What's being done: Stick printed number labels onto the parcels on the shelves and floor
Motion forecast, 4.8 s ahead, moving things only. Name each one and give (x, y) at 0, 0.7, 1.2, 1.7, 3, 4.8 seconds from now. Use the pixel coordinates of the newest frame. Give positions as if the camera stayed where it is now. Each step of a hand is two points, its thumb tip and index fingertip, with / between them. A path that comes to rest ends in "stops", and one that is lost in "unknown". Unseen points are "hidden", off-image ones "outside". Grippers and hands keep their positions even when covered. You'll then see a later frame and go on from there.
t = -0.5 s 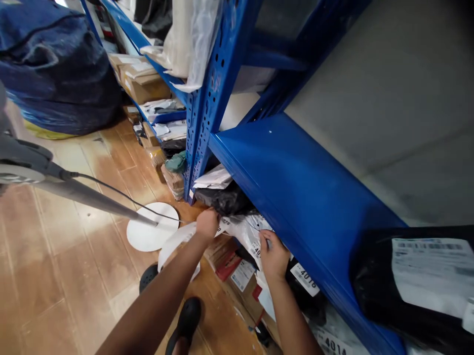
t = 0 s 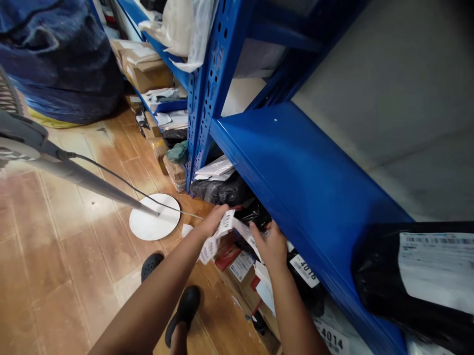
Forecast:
short strip of number labels (4019 onward): (216, 238) (224, 223) (232, 247) (236, 248) (216, 225) (221, 184)
white plastic parcel numbered 4017: (248, 237) (273, 241) stops
number label 4019: (228, 220) (235, 217) (246, 231) (251, 220) (258, 225) (258, 225)
left hand: (231, 201)/(242, 217) (233, 195)/(229, 206) (238, 222)/(237, 227) (252, 232)/(240, 237) (224, 204)/(220, 213) (224, 182)/(217, 191)
right hand: (252, 221)/(262, 218) (266, 216)/(264, 218) (244, 233)/(243, 229) (259, 215)/(257, 219) unknown

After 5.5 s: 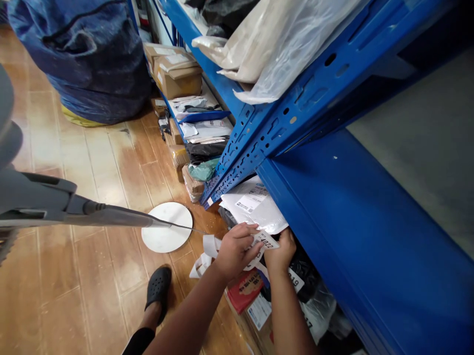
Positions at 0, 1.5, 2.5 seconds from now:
short strip of number labels (4019 onward): (256, 247) (248, 243) (245, 238)
left hand: (262, 245)/(257, 253) (252, 222)/(237, 235) (265, 254)/(245, 254)
right hand: (264, 228)/(270, 225) (265, 232)/(263, 230) (260, 219)/(261, 223)

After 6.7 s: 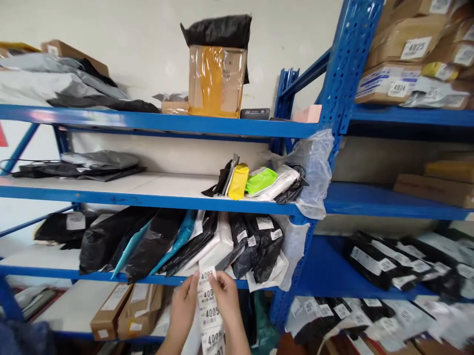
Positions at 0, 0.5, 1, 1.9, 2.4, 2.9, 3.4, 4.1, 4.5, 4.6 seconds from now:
long strip of number labels (4003 onward): (210, 311) (225, 284) (218, 270) (231, 260) (228, 260) (225, 257) (211, 257) (206, 272) (205, 259) (207, 256)
number label 4003: (207, 274) (229, 262) (220, 248) (226, 240) (225, 240) (223, 241) (216, 241) (214, 241) hidden hidden
number label 4004: (208, 294) (224, 269) (218, 254) (227, 245) (225, 244) (224, 244) (210, 254) (205, 263) (202, 247) (203, 242)
number label 4005: (210, 314) (225, 285) (219, 266) (231, 258) (229, 256) (225, 257) (211, 266) (205, 277) (205, 262) (207, 256)
left hand: (200, 271)/(204, 281) (220, 255)/(221, 249) (220, 244)/(223, 248) (222, 241)/(224, 248) (220, 243)/(222, 249) (220, 240)/(219, 250) (209, 246)/(209, 245) (208, 256)/(207, 243) (203, 244)/(204, 244) (201, 242)/(203, 243)
right hand: (211, 273)/(213, 285) (230, 260)/(231, 268) (223, 237)/(218, 236) (224, 238)/(226, 241) (224, 240)/(225, 237) (225, 238)/(225, 244) (217, 238)/(221, 238) (214, 241)/(219, 227) (209, 242)/(211, 235) (203, 247)/(205, 246)

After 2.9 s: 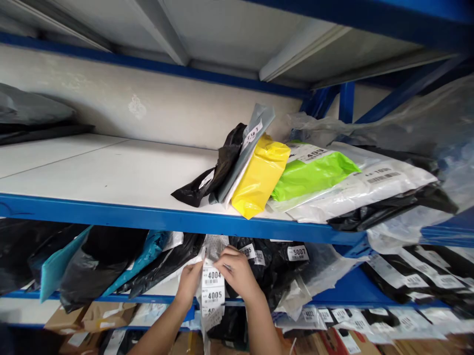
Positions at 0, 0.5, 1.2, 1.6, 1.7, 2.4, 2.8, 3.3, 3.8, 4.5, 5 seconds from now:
long strip of number labels (4003 onward): (213, 296) (189, 298) (181, 317) (175, 318) (179, 310) (178, 297) (187, 298) (168, 290) (185, 285) (141, 288) (135, 281)
thick white plastic parcel: (211, 250) (211, 250) (196, 267) (208, 260) stops
long flat black plastic parcel: (170, 264) (170, 264) (170, 264) (170, 264) (170, 264) (170, 264) (170, 264) (187, 258) (179, 262) stops
thin pale grey plastic parcel: hidden hidden hidden hidden hidden hidden hidden hidden (177, 230) (171, 238) (167, 243)
teal plastic parcel: (144, 254) (144, 254) (144, 254) (144, 254) (144, 254) (144, 254) (144, 254) (144, 254) (144, 254) (131, 235) (122, 240)
number label 4003: (212, 262) (199, 276) (197, 257) hidden hidden hidden hidden hidden hidden hidden hidden
number label 4004: (213, 276) (189, 289) (178, 311) (167, 305) (171, 292) (167, 256) (188, 256) (182, 251) stops
number label 4005: (213, 296) (191, 303) (181, 326) (180, 322) (183, 308) (182, 270) (192, 270) (178, 250) (184, 242) stops
left hand: (206, 258)/(205, 272) (189, 267)/(190, 261) (187, 286)/(187, 260) (174, 282)/(178, 278) (172, 277)/(175, 274) (173, 243)/(183, 256) (186, 265)/(186, 278) (167, 250)/(175, 251) (170, 237)/(172, 248) (152, 252)/(132, 230) (145, 256)/(125, 234)
right hand: (216, 262)/(215, 274) (201, 270)/(207, 269) (199, 256)/(207, 234) (185, 281)/(191, 261) (172, 293)/(178, 281) (182, 245)/(182, 250) (200, 246)/(198, 252) (178, 235)/(169, 240) (177, 235)/(177, 236) unknown

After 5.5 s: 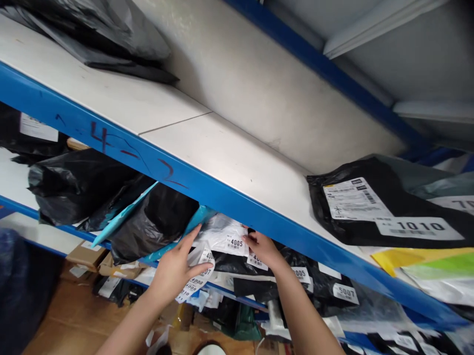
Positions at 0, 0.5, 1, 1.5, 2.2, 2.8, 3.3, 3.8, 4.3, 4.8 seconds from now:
long strip of number labels (4003 onward): (197, 280) (219, 313) (239, 321) outside (272, 340) (242, 348) (285, 354) (263, 323) stops
long flat black plastic parcel: (233, 264) (233, 264) (233, 264) (249, 252) (246, 252) (260, 254) (267, 258) (261, 258) (261, 261) (266, 257)
thin pale grey plastic parcel: (222, 235) (235, 232) stops
teal plastic parcel: (189, 227) (199, 235) stops
left hand: (207, 261)/(201, 230) (211, 291)/(213, 282) (225, 267)/(234, 251) (241, 250)/(245, 243) (231, 247)/(225, 233) (247, 257)/(256, 242) (251, 261)/(254, 248) (243, 269)/(244, 266) (248, 267)/(248, 254) (248, 266)/(261, 245)
right hand: (242, 235)/(243, 242) (222, 301)/(223, 287) (241, 309)/(240, 304) (270, 317)/(266, 330) (269, 283)/(262, 277) (242, 297)/(236, 294) (282, 278)/(274, 269) (259, 259)/(264, 253) (263, 254)/(262, 251) (265, 256)/(259, 253)

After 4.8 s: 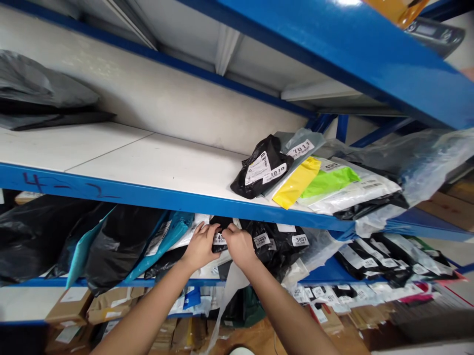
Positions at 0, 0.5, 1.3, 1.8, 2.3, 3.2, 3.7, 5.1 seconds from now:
long strip of number labels (4003 onward): (233, 284) (231, 286) (249, 282) (232, 288) (230, 284) (217, 287) (213, 283) (236, 266)
thin pale grey plastic parcel: (197, 225) (197, 225) (197, 225) (197, 225) (197, 225) (200, 223) (198, 226) (185, 222)
number label 4004: (220, 239) (218, 258) (227, 247) (217, 238) hidden hidden hidden hidden
number label 4005: (199, 232) (199, 232) (199, 232) (199, 232) (199, 232) (199, 236) (200, 243) (223, 238)
left hand: (217, 249)/(222, 227) (218, 248)/(222, 230) (200, 232)/(208, 223) (207, 245)/(212, 228) (202, 252)/(206, 249) (194, 231)/(198, 232) (195, 249)/(199, 240) (175, 230)/(176, 220)
right hand: (227, 235)/(224, 235) (230, 261)/(224, 261) (227, 242)/(227, 243) (218, 239)/(221, 231) (221, 232)/(216, 233) (203, 232)/(195, 223) (209, 240)/(200, 243) (224, 231)/(227, 234)

